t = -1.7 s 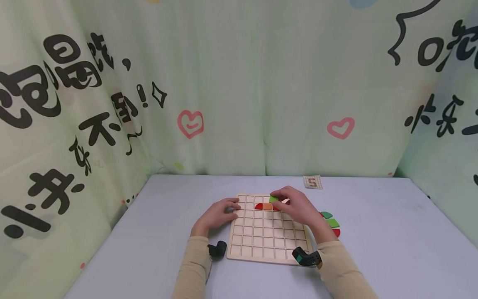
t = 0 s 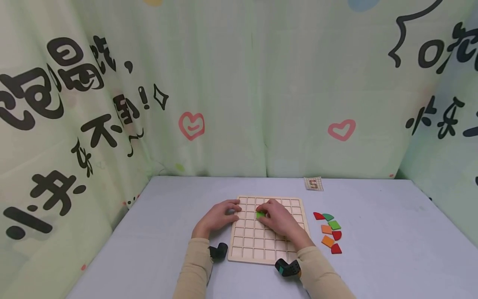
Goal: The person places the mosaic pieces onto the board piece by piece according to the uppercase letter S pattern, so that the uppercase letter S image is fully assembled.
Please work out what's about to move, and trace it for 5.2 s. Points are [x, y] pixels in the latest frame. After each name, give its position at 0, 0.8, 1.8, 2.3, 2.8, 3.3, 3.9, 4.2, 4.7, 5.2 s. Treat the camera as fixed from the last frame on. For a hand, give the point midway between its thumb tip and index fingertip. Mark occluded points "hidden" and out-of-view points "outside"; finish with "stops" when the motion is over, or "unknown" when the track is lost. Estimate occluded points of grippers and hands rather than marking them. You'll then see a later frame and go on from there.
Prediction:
right hand: [264, 214] [265, 214] [265, 214] [283, 203] [312, 203] [327, 208] [331, 213] [330, 215] [329, 216] [331, 212]

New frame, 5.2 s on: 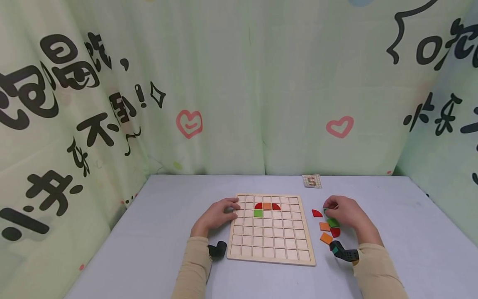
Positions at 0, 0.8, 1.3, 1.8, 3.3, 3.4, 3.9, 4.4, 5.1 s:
teal quarter-circle tile: [326, 210] [319, 208] [297, 202] [267, 217] [258, 219] stops
right hand: [329, 210] [325, 207] [303, 202] [274, 217] [261, 220] [261, 220] [261, 220] [267, 216] [264, 220]

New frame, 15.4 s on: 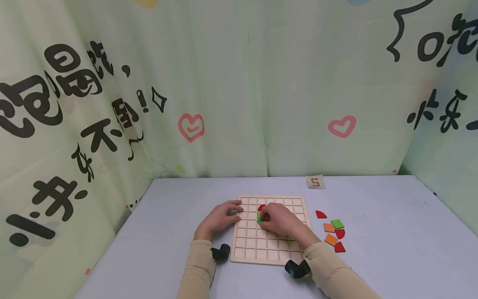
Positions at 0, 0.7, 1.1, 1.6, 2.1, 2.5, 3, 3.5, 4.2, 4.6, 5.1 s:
orange square tile: [331, 240] [331, 240] [331, 240] [331, 240] [331, 240] [331, 240] [331, 240] [324, 229] [323, 213] [316, 208] [298, 213]
right hand: [266, 221] [293, 205] [328, 202] [331, 224] [331, 229] [331, 233] [335, 237] [331, 228] [326, 213] [319, 207] [302, 212]

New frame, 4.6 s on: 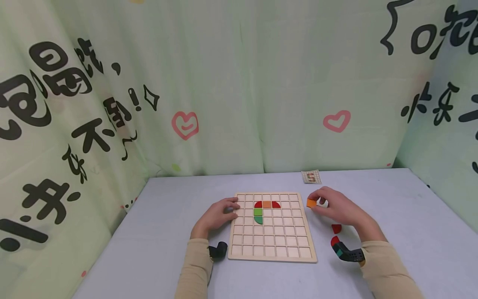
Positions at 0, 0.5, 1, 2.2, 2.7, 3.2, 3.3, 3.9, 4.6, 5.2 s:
orange square tile: [311, 203] [294, 209] [276, 214] [267, 220] stops
right hand: [315, 203] [298, 208] [280, 215] [273, 219] [272, 218] [279, 216] [281, 216] [303, 211] [328, 204] [324, 207]

